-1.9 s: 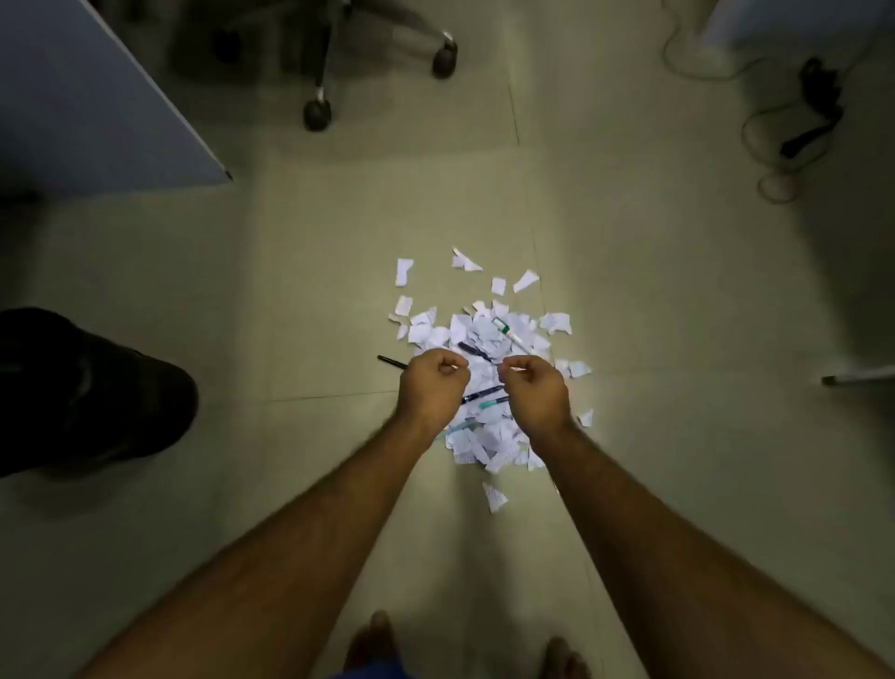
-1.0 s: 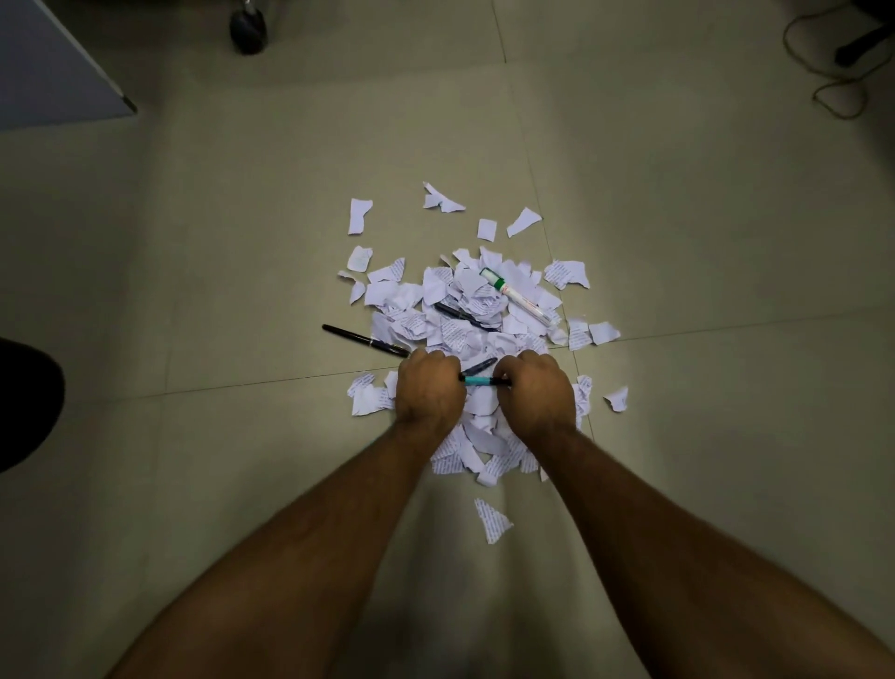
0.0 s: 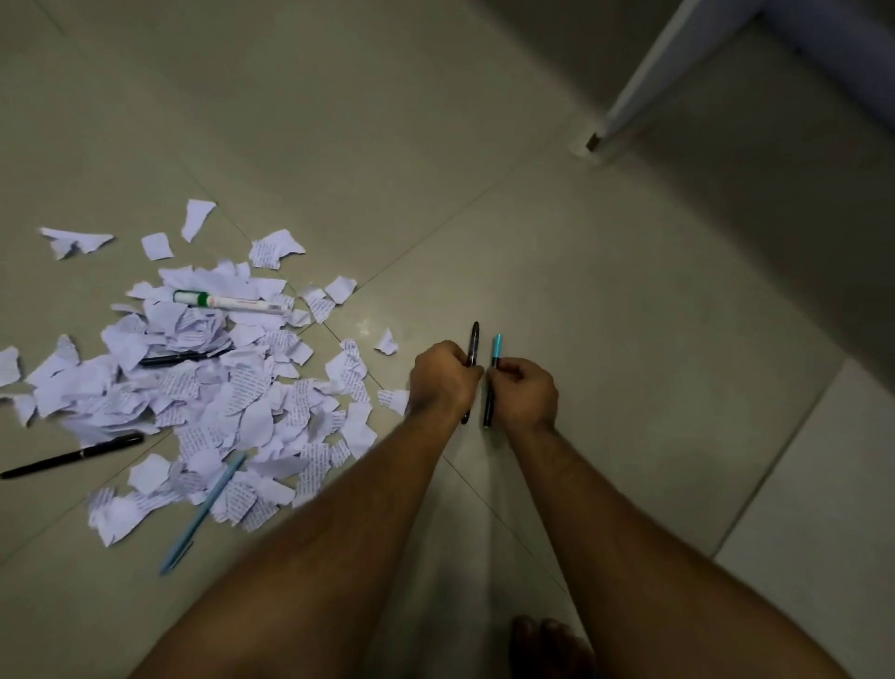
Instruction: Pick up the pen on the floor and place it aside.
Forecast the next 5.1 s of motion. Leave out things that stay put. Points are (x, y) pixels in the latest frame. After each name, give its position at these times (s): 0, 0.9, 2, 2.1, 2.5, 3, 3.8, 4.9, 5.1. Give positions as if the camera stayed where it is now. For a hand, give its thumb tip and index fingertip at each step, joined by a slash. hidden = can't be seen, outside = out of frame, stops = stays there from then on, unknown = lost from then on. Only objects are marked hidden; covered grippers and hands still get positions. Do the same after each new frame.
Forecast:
dark blue pen: (182, 357) (182, 357) (240, 352) (259, 338) (437, 348) (484, 379) stops
white and green marker: (227, 302) (241, 301) (306, 306) (324, 313) (474, 363) (506, 370) (497, 361) stops
slim black pen: (73, 456) (73, 456) (73, 456) (73, 456) (73, 456) (73, 456) (78, 444) (233, 435) (343, 405)
light blue pen: (203, 512) (203, 512) (203, 512) (203, 512) (203, 512) (203, 512) (177, 532) (260, 399) (368, 376)
left hand: (480, 362)/(468, 364) (226, 361)/(233, 361) (214, 369)/(207, 364) (243, 360)/(231, 359) (433, 367)/(429, 367) (470, 374)/(469, 377) (128, 474)/(137, 426) (204, 378)/(215, 389) (334, 352)/(340, 355)
right hand: (494, 372)/(494, 365) (265, 333)/(267, 320) (293, 343)/(305, 315) (309, 350)/(323, 320) (458, 402)/(473, 380) (518, 397)/(518, 385) (193, 494)/(202, 473) (272, 425)/(281, 418) (369, 398)/(372, 396)

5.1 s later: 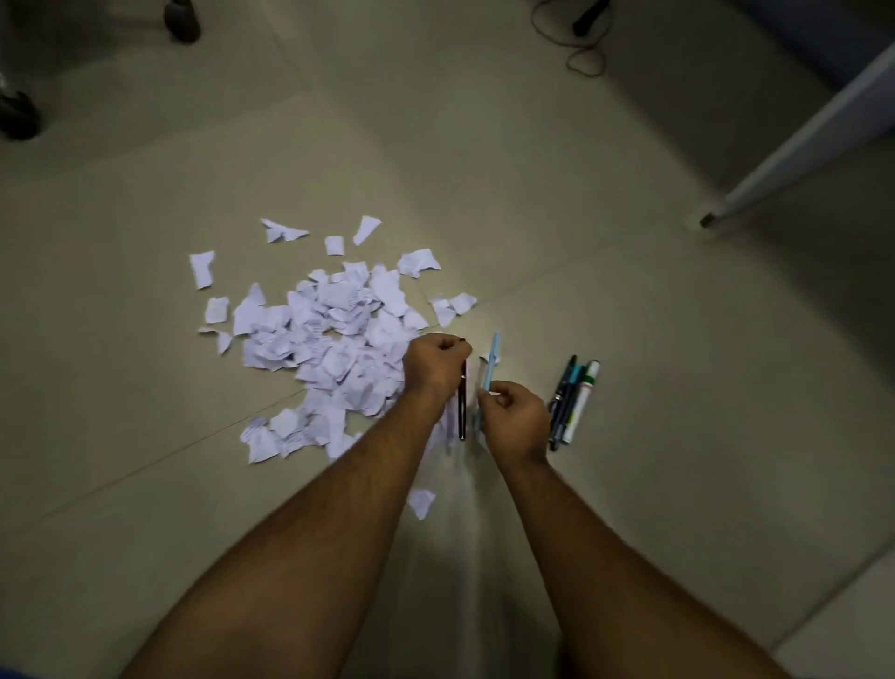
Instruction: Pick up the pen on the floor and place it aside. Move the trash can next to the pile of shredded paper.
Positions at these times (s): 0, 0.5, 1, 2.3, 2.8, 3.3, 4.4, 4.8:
slim black pen: (461, 392) (572, 423) (607, 400) stops
light blue pen: (488, 372) (607, 412) (628, 409) stops
shredded white paper: (343, 350) (343, 350) (343, 350) (343, 350) (343, 350) (343, 350) (343, 350) (359, 363)
left hand: (464, 348)/(467, 352) (603, 378)/(596, 372) (567, 368)/(571, 369) outside outside outside (335, 411)/(296, 375) (360, 430)/(346, 376)
right hand: (483, 392)/(484, 392) (606, 420)/(610, 420) (591, 394)/(583, 393) outside outside outside (340, 399)/(367, 370) (366, 415)/(376, 358)

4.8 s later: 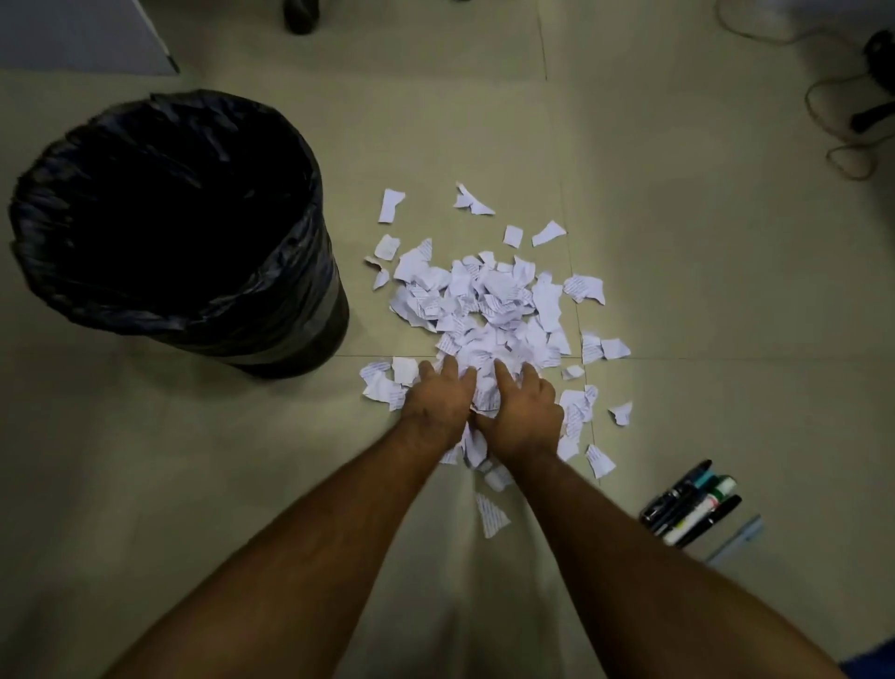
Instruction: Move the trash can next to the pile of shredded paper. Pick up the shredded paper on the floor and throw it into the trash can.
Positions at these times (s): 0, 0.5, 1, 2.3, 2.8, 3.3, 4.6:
shredded white paper: (482, 357) (460, 376) (463, 325) (449, 308) (449, 308) (467, 312) (451, 348)
left hand: (458, 420)/(466, 363) (422, 382)/(428, 374) (417, 326)/(432, 328) (186, 202)/(229, 165) (403, 207)/(415, 210) (460, 371)/(447, 303) (406, 351)/(416, 348)
right hand: (470, 410)/(501, 360) (487, 387)/(490, 374) (476, 335)/(477, 343) (231, 172)/(216, 144) (436, 204)/(433, 192) (446, 367)/(476, 303) (473, 347)/(470, 344)

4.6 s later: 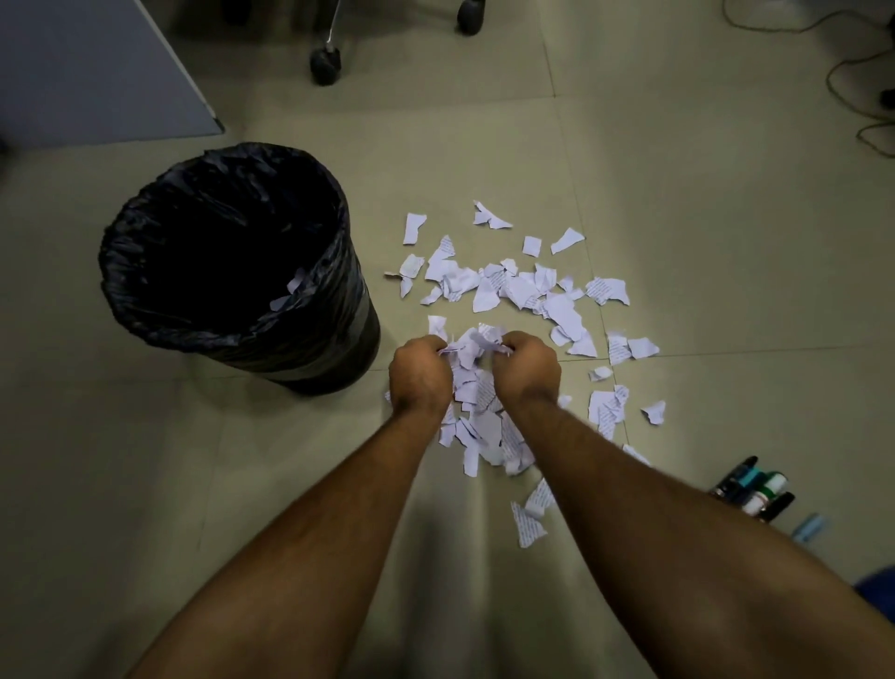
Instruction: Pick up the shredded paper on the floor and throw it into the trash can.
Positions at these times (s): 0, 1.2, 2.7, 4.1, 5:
shredded white paper: (475, 350) (481, 286) (498, 400) (262, 156) (499, 288)
left hand: (434, 357)/(444, 354) (194, 229)/(185, 211) (507, 443)/(470, 376) (237, 135)/(253, 161) (462, 316)/(454, 300)
right hand: (498, 349)/(496, 347) (232, 206)/(235, 178) (499, 437)/(520, 385) (270, 163)/(278, 191) (493, 305)/(491, 294)

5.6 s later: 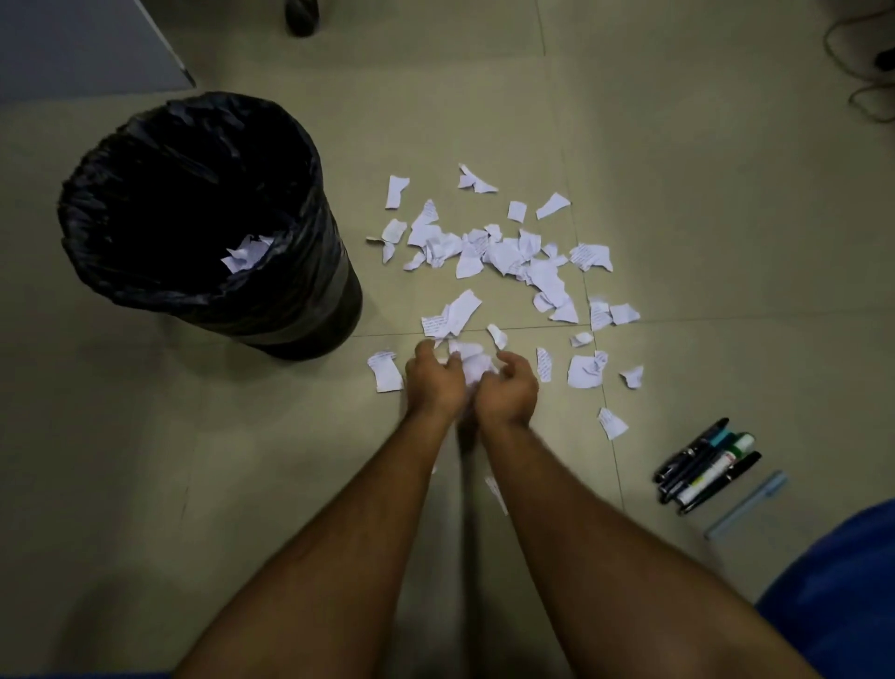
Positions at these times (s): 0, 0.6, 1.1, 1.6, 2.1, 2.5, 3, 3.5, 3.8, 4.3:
shredded white paper: (473, 361) (492, 306) (492, 306) (493, 309) (498, 304) (493, 308) (494, 299) (495, 326) (480, 340) (478, 342)
left hand: (453, 354)/(434, 347) (460, 412)/(463, 394) (501, 423)/(494, 413) (463, 403)/(433, 370) (443, 382)/(407, 354) (445, 354)/(444, 315) (490, 279)/(478, 242) (478, 388)/(482, 310) (453, 361)/(453, 331) (436, 345)/(442, 345)
right hand: (485, 377)/(494, 359) (510, 404)/(505, 390) (569, 415)/(592, 396) (551, 365)/(586, 337) (546, 338)/(579, 305) (529, 320)/(570, 294) (516, 312)/(561, 285) (496, 324)/(539, 282) (488, 345)/(499, 319) (492, 332)/(491, 346)

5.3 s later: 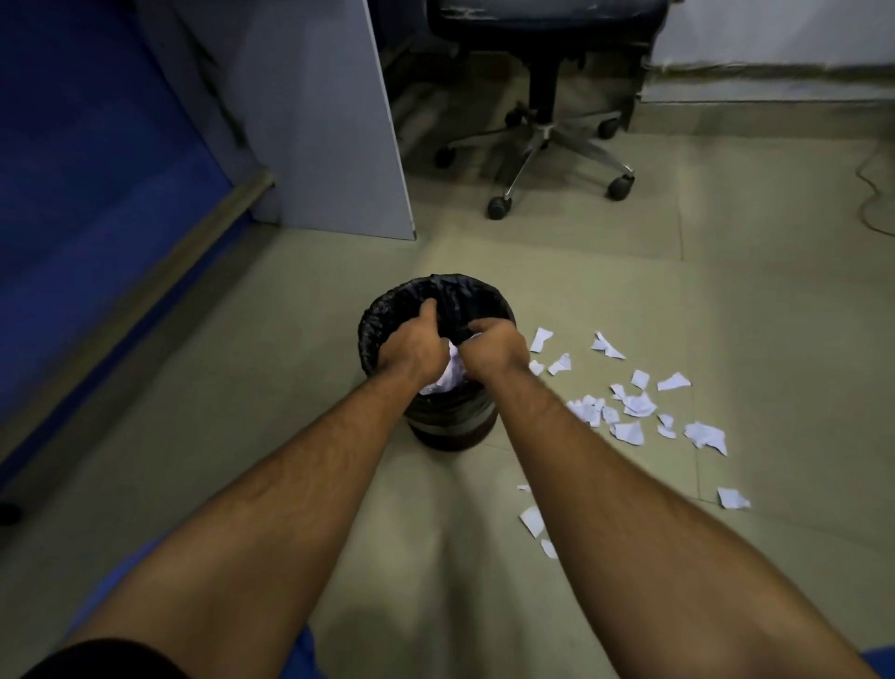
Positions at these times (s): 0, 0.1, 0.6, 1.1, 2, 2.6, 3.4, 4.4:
shredded white paper: (626, 413) (626, 413) (626, 413) (626, 413) (640, 382) (659, 403) (633, 464) (607, 493)
left hand: (440, 335)/(430, 309) (446, 334)/(443, 321) (567, 381)/(582, 374) (558, 385)/(553, 366) (594, 378)/(587, 362) (671, 405)/(673, 400) (595, 461)/(595, 437) (570, 472)/(573, 444)
right hand: (469, 342)/(471, 324) (484, 340)/(483, 320) (600, 393)/(593, 392) (598, 440)/(640, 418) (622, 435)/(643, 420) (632, 439)/(669, 427) (653, 445)/(689, 430) (614, 481)/(620, 466)

